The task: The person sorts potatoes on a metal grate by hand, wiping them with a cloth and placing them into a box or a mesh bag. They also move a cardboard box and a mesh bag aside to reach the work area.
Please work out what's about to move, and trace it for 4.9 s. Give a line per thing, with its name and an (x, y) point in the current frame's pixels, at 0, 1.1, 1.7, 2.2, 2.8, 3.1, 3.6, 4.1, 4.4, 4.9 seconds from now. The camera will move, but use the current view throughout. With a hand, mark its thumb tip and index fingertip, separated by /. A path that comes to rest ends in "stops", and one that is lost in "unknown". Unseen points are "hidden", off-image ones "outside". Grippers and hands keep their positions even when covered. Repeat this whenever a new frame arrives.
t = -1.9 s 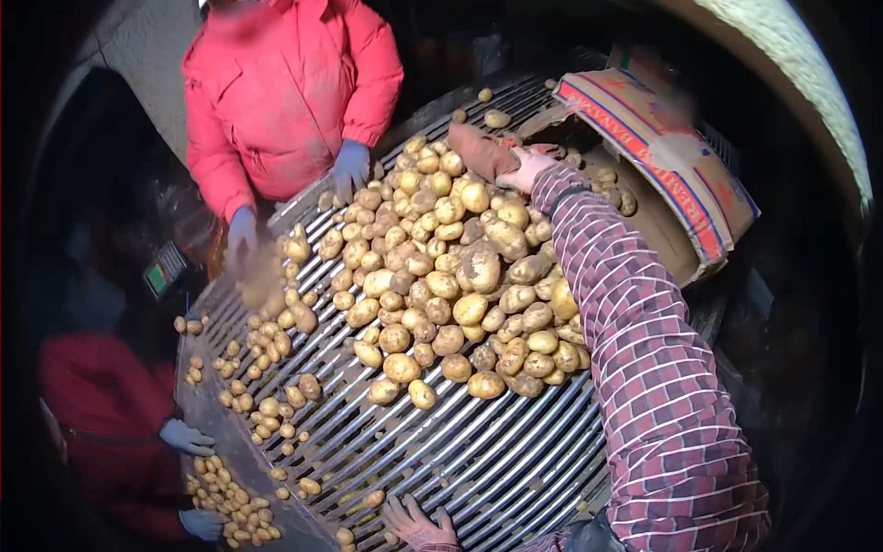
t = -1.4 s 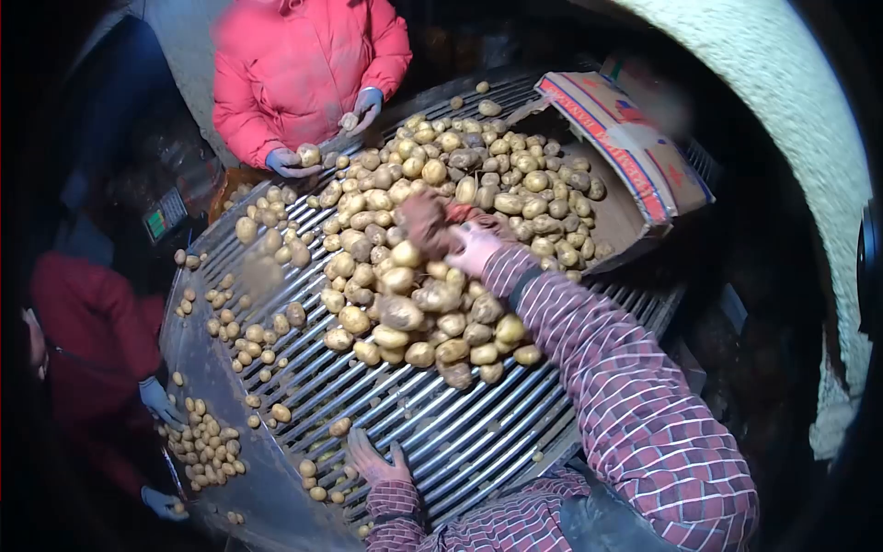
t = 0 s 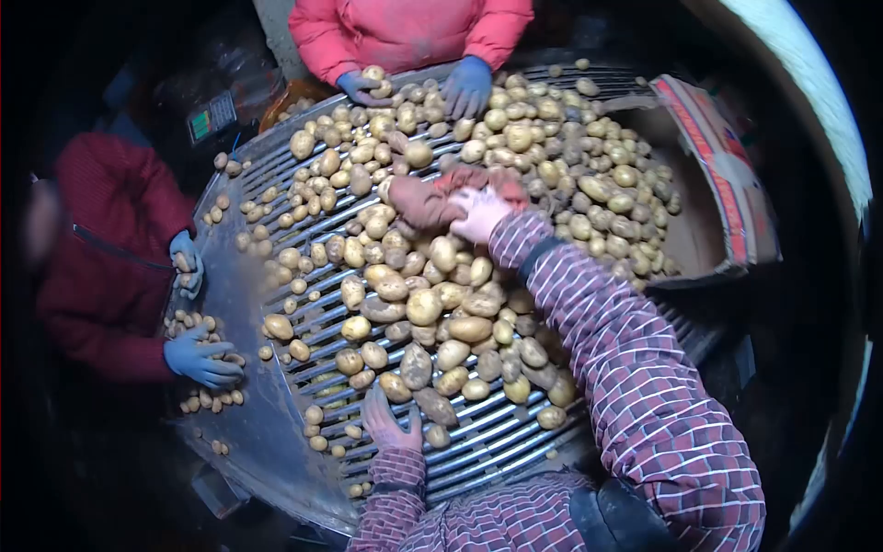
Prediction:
red cloth: (439, 197) (540, 130) (446, 379) (414, 255) (414, 224) (482, 341) (575, 227) (491, 243) (547, 344) (497, 265)
left hand: (416, 411)/(379, 387) (369, 424)/(336, 406) (355, 426)/(328, 408) (356, 428)/(327, 405) (362, 431)/(335, 404) (359, 427)/(337, 405) (369, 429)/(338, 407) (366, 430)/(340, 409) (364, 433)/(342, 405) (356, 430)/(338, 408)
right hand: (453, 227)/(449, 207) (533, 150)/(549, 132) (457, 413)/(437, 396) (443, 272)/(433, 249) (416, 260)/(396, 234) (497, 377)/(472, 368) (574, 246)/(593, 218) (503, 277)/(484, 245) (540, 379)/(538, 336) (559, 288)/(570, 241)

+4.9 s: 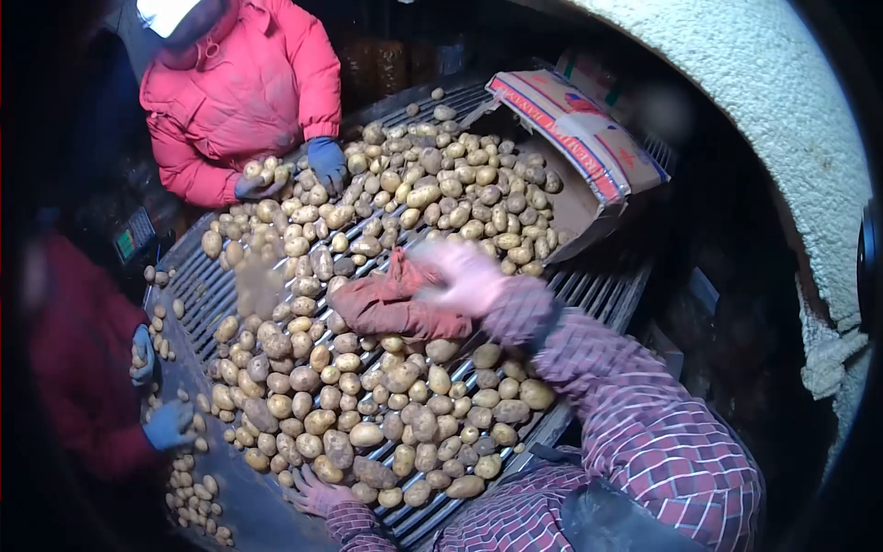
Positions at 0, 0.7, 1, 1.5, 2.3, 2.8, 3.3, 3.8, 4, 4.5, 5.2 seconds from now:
red cloth: (393, 304) (393, 304) (393, 304) (393, 304) (387, 291) (466, 204) (406, 235) (528, 272) (504, 280) (416, 209) (384, 402)
cardboard banana box: (573, 155) (498, 161) (406, 162) (514, 120) (581, 122) stops
left hand: (327, 483)/(303, 467) (414, 331)/(386, 307) (391, 363)/(360, 346) (376, 440)/(358, 428) (365, 442)/(344, 427) (345, 425)/(312, 409) (345, 422)/(314, 405) (342, 424)/(313, 408) (341, 421)/(314, 406) (339, 420)/(313, 403) (419, 492)/(370, 478)
right hand: (433, 291)/(428, 248) (498, 227)/(504, 200) (398, 336)/(379, 323) (614, 139)/(632, 126) (397, 311)/(380, 288) (475, 152)/(484, 130) (392, 203)/(379, 186) (526, 256)/(523, 218) (491, 264)/(485, 227) (415, 194)/(407, 178) (412, 443)/(378, 431)

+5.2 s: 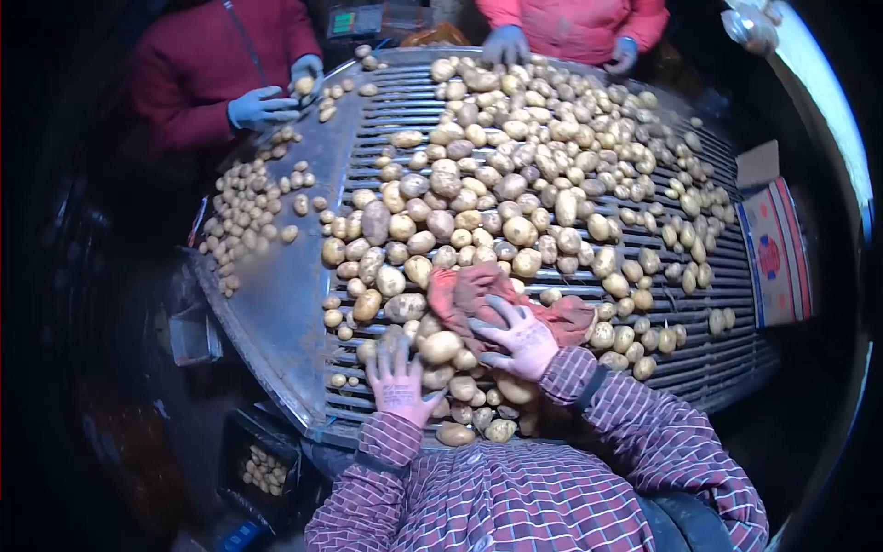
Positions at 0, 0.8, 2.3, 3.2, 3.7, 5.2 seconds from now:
red cloth: (490, 304) (407, 249) (632, 224) (610, 144) (569, 180) (576, 155)
left hand: (443, 394)/(421, 348) (331, 398)/(296, 380) (400, 358)/(375, 326) (452, 342)/(433, 301) (454, 342)/(433, 300) (463, 341)/(444, 297)
right hand: (489, 353)/(476, 319) (421, 274)/(406, 247) (659, 226)/(661, 200) (593, 173)/(586, 155) (555, 222)/(544, 203) (557, 191)/(555, 162)

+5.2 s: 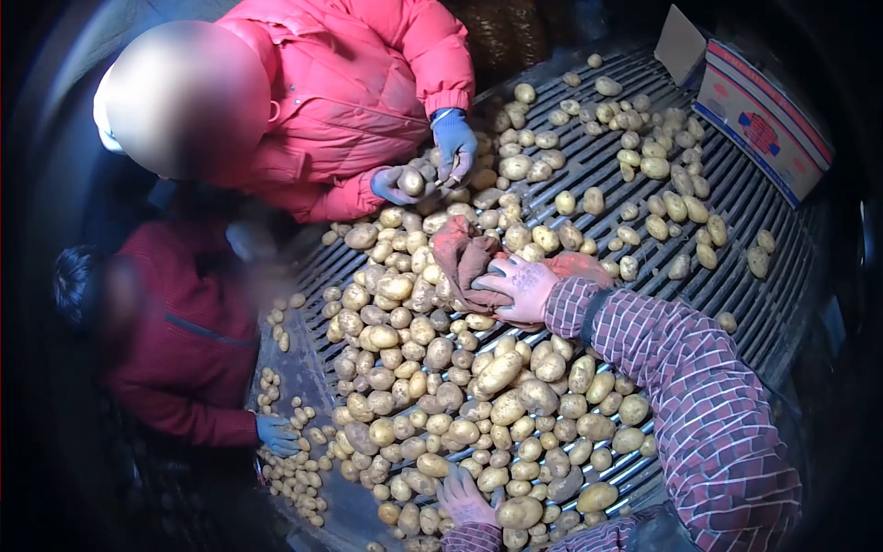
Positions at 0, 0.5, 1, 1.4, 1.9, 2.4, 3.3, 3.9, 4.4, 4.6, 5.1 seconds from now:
red cloth: (490, 265) (486, 266) (484, 268) (484, 267) (485, 268) (486, 268) (555, 143) (440, 281) (436, 287) stops
right hand: (500, 313)/(478, 285) (501, 314)/(477, 283) (501, 313)/(478, 283) (502, 312)/(478, 283) (501, 315)/(478, 284) (498, 315)/(476, 279) (565, 155)/(562, 140) (404, 315)/(381, 308) (404, 321)/(383, 317) (410, 325)/(382, 315) (411, 327)/(381, 314)

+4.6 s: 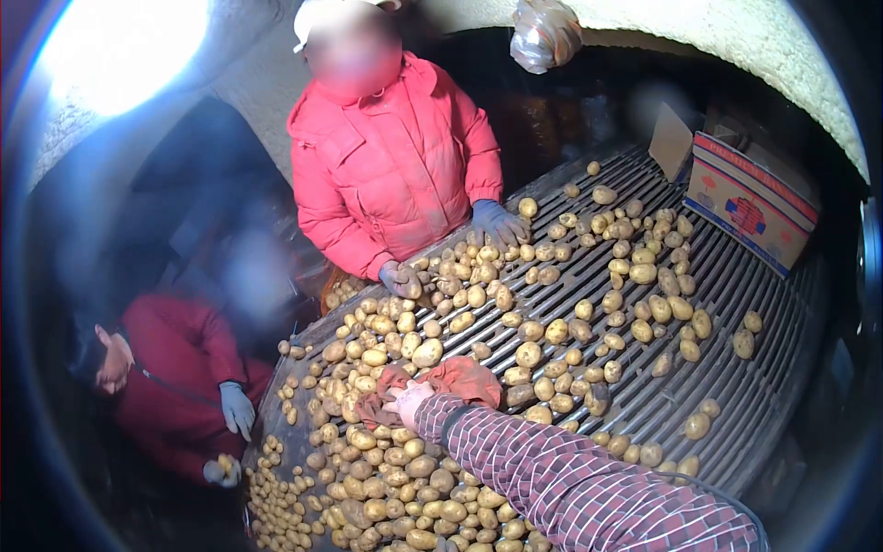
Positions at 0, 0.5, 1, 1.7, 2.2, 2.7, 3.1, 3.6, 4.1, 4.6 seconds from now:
red cloth: (435, 386) (438, 388) (439, 387) (443, 386) (585, 325) (551, 475) (639, 409) (711, 323) (679, 220) (578, 283)
left hand: outside/(449, 541) outside/(447, 540) outside/(448, 541) outside/(449, 540) outside/(449, 539) outside/(446, 539) outside/(444, 540) outside/(442, 540) outside/(433, 550) outside/(432, 545)
right hand: (411, 418)/(387, 406) (412, 419)/(387, 406) (412, 417)/(388, 405) (411, 413)/(396, 404) (599, 331)/(589, 306) (546, 510)/(519, 499) (687, 409)/(677, 381) (721, 336)/(717, 312) (699, 224)/(708, 205) (609, 305)/(600, 278)

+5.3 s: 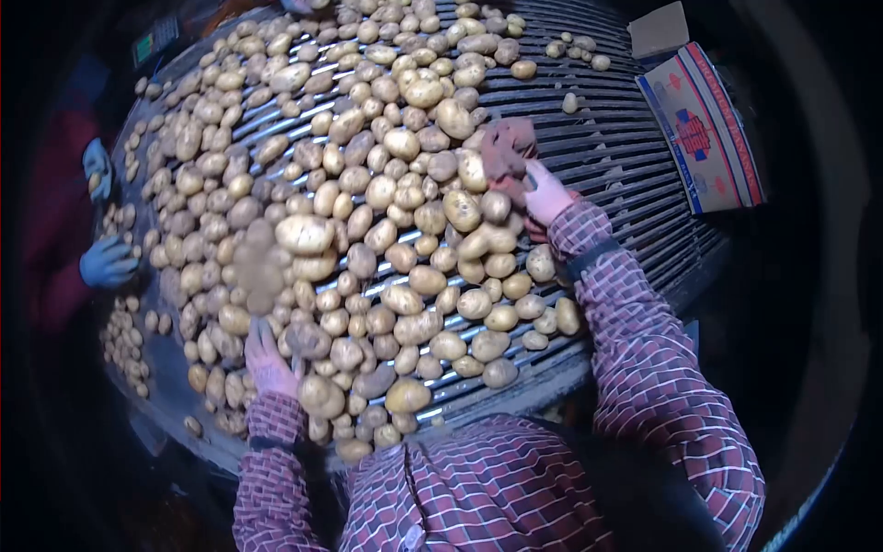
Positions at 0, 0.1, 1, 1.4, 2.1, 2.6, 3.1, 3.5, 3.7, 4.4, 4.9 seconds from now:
red cloth: (510, 163) (509, 197) (611, 258) (614, 271) stops
large round potato: (320, 396) (320, 396) (320, 396) (306, 395) (266, 393) (250, 377) (332, 389) (429, 402) (589, 389) hidden hidden
large oblong potato: (304, 233) (304, 233) (304, 233) (304, 233) (304, 233) (293, 293) (371, 363) (477, 378) (619, 392) hidden hidden
brownish potato: hidden hidden hidden hidden (309, 420) (288, 407) (381, 416) (470, 432) (593, 424) hidden hidden
left hand: (295, 358)/(262, 320) (295, 356)/(263, 320) (273, 406)/(261, 391) (332, 405)/(289, 376) (246, 406)/(282, 372) (228, 403)/(261, 361) (352, 424)/(313, 390) (344, 426)/(342, 398) (278, 413)/(275, 392) (256, 453)/(241, 444) (271, 452)/(254, 447)
right hand: (516, 194)/(514, 163) (550, 207)/(552, 172) (625, 290)/(646, 261) (531, 300)/(536, 275) (314, 389)/(300, 347) (285, 307)/(285, 272) (389, 366)/(345, 357) (486, 377)/(449, 364) (623, 388)/(612, 378) (624, 361)/(621, 359) (465, 379)/(458, 364)

